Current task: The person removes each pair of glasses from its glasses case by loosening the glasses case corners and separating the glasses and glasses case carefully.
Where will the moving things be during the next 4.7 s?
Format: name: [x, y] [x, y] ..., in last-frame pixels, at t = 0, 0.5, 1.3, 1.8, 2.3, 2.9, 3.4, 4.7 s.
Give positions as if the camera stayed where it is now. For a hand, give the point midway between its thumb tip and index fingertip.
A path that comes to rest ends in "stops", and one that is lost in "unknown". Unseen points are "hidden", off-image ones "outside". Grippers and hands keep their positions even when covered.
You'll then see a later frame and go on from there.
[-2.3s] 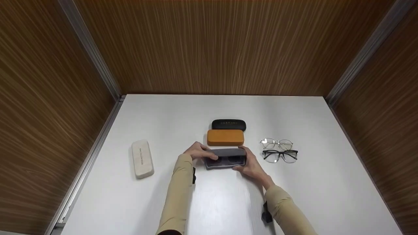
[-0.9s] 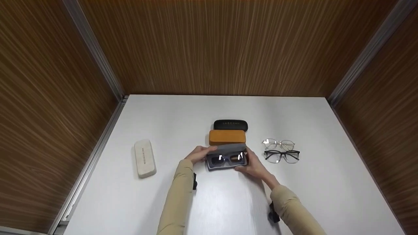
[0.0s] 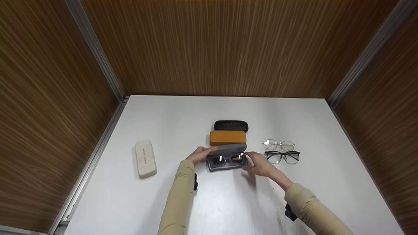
right hand: [246, 159] [240, 162] [230, 161] [229, 159] stops

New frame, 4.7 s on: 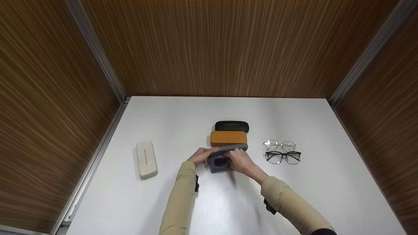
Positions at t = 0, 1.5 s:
purple sunglasses: [228, 162] [247, 163]
right hand: [232, 158] [254, 163]

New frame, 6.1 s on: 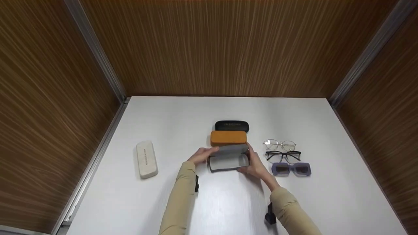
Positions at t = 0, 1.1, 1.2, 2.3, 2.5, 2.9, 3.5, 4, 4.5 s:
left hand: [221, 148] [223, 146] [223, 147] [223, 152] stops

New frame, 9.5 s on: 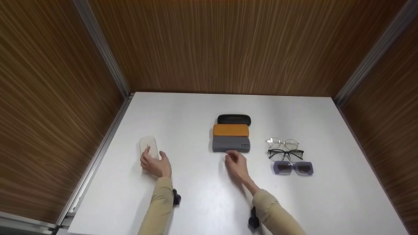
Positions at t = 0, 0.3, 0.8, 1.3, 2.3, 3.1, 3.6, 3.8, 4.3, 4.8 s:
white glasses case: [150, 153] [149, 153] [149, 153] [156, 150] [168, 155] [178, 159] [189, 159] [193, 160] [203, 160] [212, 160]
left hand: [159, 147] [155, 150] [153, 154] [158, 152] [162, 154] [169, 155] [180, 156] [184, 156] [193, 157] [202, 157]
right hand: [230, 153] [221, 153] [219, 156] [221, 156] [219, 156] [199, 156] [210, 158] [214, 158] [222, 158] [232, 158]

